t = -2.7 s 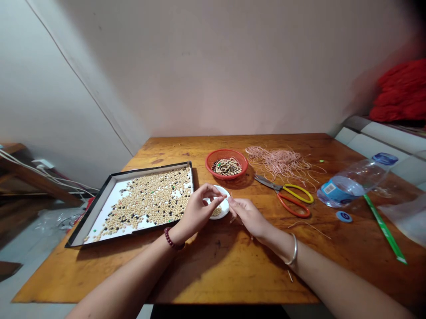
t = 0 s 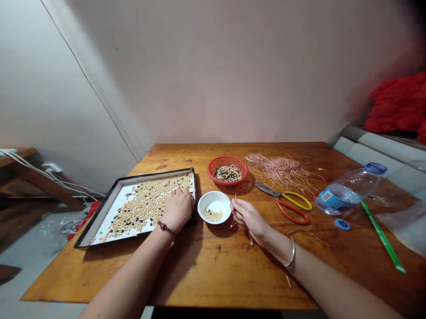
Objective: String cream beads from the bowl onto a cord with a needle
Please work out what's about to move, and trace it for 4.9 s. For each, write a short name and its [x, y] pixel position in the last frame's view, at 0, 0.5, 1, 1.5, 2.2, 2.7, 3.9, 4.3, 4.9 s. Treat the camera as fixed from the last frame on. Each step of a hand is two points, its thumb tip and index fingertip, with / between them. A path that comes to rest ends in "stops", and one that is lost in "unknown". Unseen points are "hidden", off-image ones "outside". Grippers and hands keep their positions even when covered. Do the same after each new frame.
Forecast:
left hand: [190, 197]/[187, 197] [190, 195]/[189, 198] [191, 194]/[189, 198] [191, 194]/[190, 197] [191, 195]/[191, 198] [204, 188]/[203, 190] [215, 195]/[215, 197] [216, 199]/[217, 201] [222, 209]/[222, 208]

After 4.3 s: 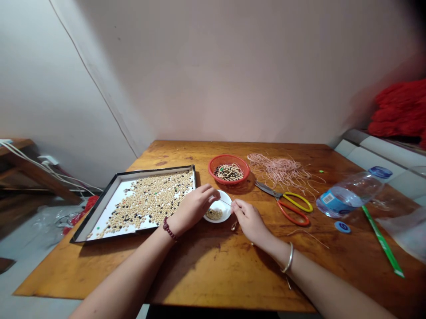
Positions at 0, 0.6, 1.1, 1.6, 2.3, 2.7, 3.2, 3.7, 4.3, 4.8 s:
left hand: [217, 197]/[218, 199] [223, 208]/[222, 207] [225, 210]/[228, 209] [227, 216]/[231, 213] [195, 181]/[195, 175] [187, 209]/[184, 207] [193, 208]/[194, 191] [175, 192]/[177, 180] [190, 204]/[187, 209] [183, 201]/[182, 205]

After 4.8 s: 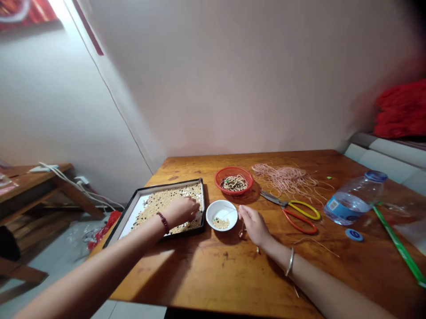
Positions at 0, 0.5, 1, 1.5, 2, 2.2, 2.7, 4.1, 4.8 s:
left hand: [193, 210]/[193, 213] [219, 209]/[223, 208] [220, 207]/[221, 204] [221, 204]/[222, 202] [223, 205]/[221, 205] [223, 205]/[221, 205] [223, 207]/[221, 206] [195, 203]/[192, 209] [222, 205]/[220, 207]

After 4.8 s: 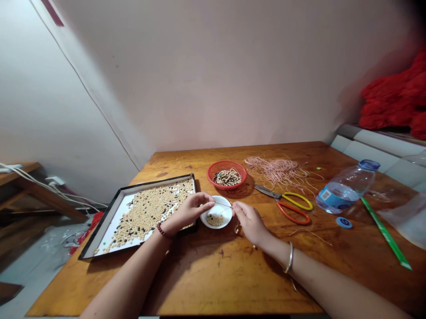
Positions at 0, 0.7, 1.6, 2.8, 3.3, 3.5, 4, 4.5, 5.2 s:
left hand: [216, 204]/[214, 205] [216, 206]/[215, 208] [214, 207]/[215, 206] [189, 221]/[190, 224] [196, 203]/[193, 205] [211, 202]/[210, 204] [217, 205]/[217, 205] stops

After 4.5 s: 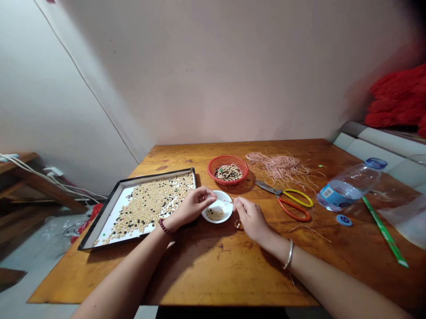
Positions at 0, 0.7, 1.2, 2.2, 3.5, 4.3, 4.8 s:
left hand: [218, 198]/[216, 200] [218, 198]/[218, 200] [219, 197]/[218, 201] [220, 198]/[218, 201] [220, 199]/[218, 202] [222, 203]/[220, 203] [224, 201]/[224, 204]

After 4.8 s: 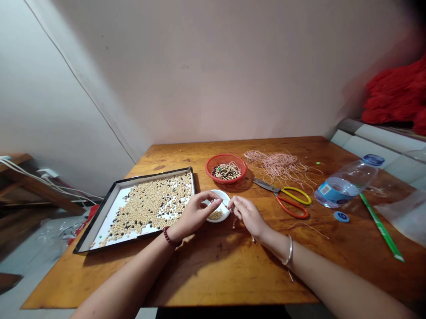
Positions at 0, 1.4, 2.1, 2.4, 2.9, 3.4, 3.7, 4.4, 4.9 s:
left hand: [222, 201]/[222, 204] [225, 217]/[224, 219] [223, 213]/[219, 216] [223, 213]/[219, 214] [223, 214]/[219, 215] [219, 211]/[220, 211] [217, 208]/[220, 207] [219, 212]/[229, 205] [221, 210]/[226, 204]

